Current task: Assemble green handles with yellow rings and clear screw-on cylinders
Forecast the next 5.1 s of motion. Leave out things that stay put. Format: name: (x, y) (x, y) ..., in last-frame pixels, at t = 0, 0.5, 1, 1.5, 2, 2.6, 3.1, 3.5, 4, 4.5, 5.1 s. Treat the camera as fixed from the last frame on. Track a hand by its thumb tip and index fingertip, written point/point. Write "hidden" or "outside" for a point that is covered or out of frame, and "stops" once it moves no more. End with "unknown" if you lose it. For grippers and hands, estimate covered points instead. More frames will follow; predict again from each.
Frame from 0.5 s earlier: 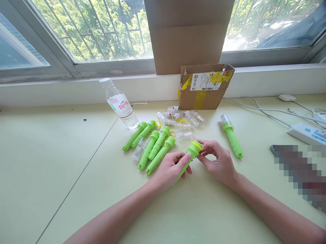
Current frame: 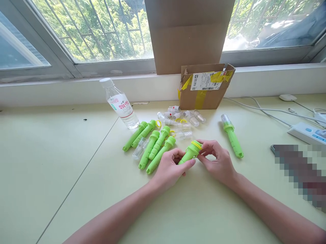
left hand: (196, 160)/(190, 163) (194, 157)/(193, 164) (197, 162)/(191, 163) (196, 160)/(186, 162) (194, 156)/(190, 162) (195, 158)/(190, 163) (192, 155)/(194, 168) (191, 154)/(193, 165) (195, 157)/(187, 161) (196, 158)/(190, 160) (197, 158)/(183, 164)
right hand: (197, 154)/(201, 151) (197, 153)/(201, 151) (197, 153)/(201, 153) (198, 154)/(201, 154) (197, 154)/(201, 154) (198, 154)/(200, 154) (197, 154)/(200, 153) (194, 160)/(198, 152) (195, 158)/(199, 154) (197, 156)/(200, 155) (198, 154)/(202, 154)

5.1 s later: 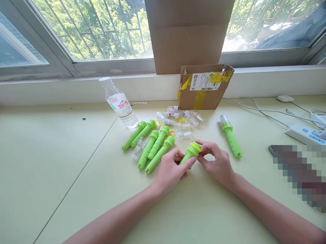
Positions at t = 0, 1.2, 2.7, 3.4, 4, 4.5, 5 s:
left hand: (197, 158)/(183, 164) (196, 160)/(188, 163) (197, 158)/(188, 161) (192, 153)/(190, 163) (192, 152)/(191, 164) (197, 160)/(188, 161) (195, 157)/(189, 163)
right hand: (198, 155)/(201, 154) (200, 152)/(204, 148) (199, 152)/(205, 149) (199, 151)/(202, 147) (196, 154)/(205, 148) (196, 154)/(205, 152) (201, 152)/(205, 151)

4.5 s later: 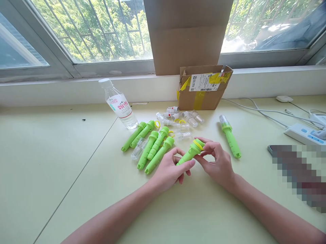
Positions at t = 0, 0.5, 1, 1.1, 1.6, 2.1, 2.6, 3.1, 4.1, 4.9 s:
left hand: (195, 161)/(187, 161) (194, 157)/(187, 164) (192, 156)/(191, 163) (194, 157)/(189, 161) (194, 158)/(190, 162) (192, 156)/(191, 167) (196, 160)/(184, 162) (194, 157)/(190, 163) (189, 153)/(190, 166) (192, 156)/(193, 167)

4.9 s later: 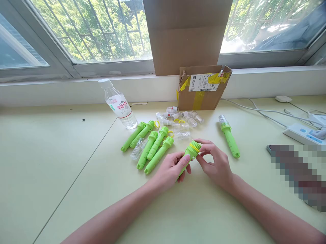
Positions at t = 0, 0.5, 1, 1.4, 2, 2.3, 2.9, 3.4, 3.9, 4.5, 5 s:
left hand: (192, 156)/(193, 167) (194, 158)/(185, 161) (192, 156)/(192, 162) (191, 154)/(191, 165) (188, 153)/(190, 164) (187, 152)/(192, 163) (183, 153)/(190, 167) (196, 161)/(187, 165) (192, 156)/(192, 169) (195, 161)/(184, 162) (193, 157)/(194, 164)

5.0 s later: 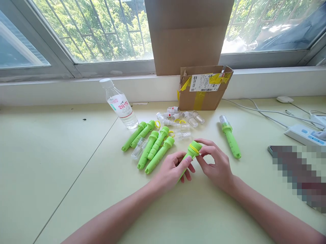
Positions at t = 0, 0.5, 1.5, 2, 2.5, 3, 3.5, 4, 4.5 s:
left hand: (194, 157)/(194, 164) (198, 163)/(187, 160) (190, 155)/(189, 167) (197, 162)/(188, 160) (195, 159)/(191, 164) (193, 156)/(192, 166) (196, 161)/(186, 163) (196, 160)/(188, 163) (195, 158)/(192, 163)

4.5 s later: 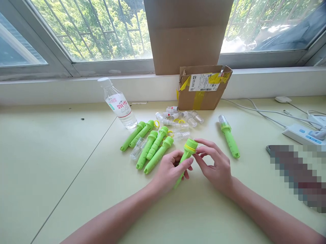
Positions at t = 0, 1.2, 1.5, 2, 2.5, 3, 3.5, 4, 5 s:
left hand: (194, 159)/(192, 163) (189, 155)/(189, 165) (188, 153)/(187, 159) (186, 150)/(189, 159) (195, 159)/(194, 163) (196, 161)/(189, 156) (191, 155)/(192, 163) (186, 150)/(191, 171) (181, 148)/(192, 166)

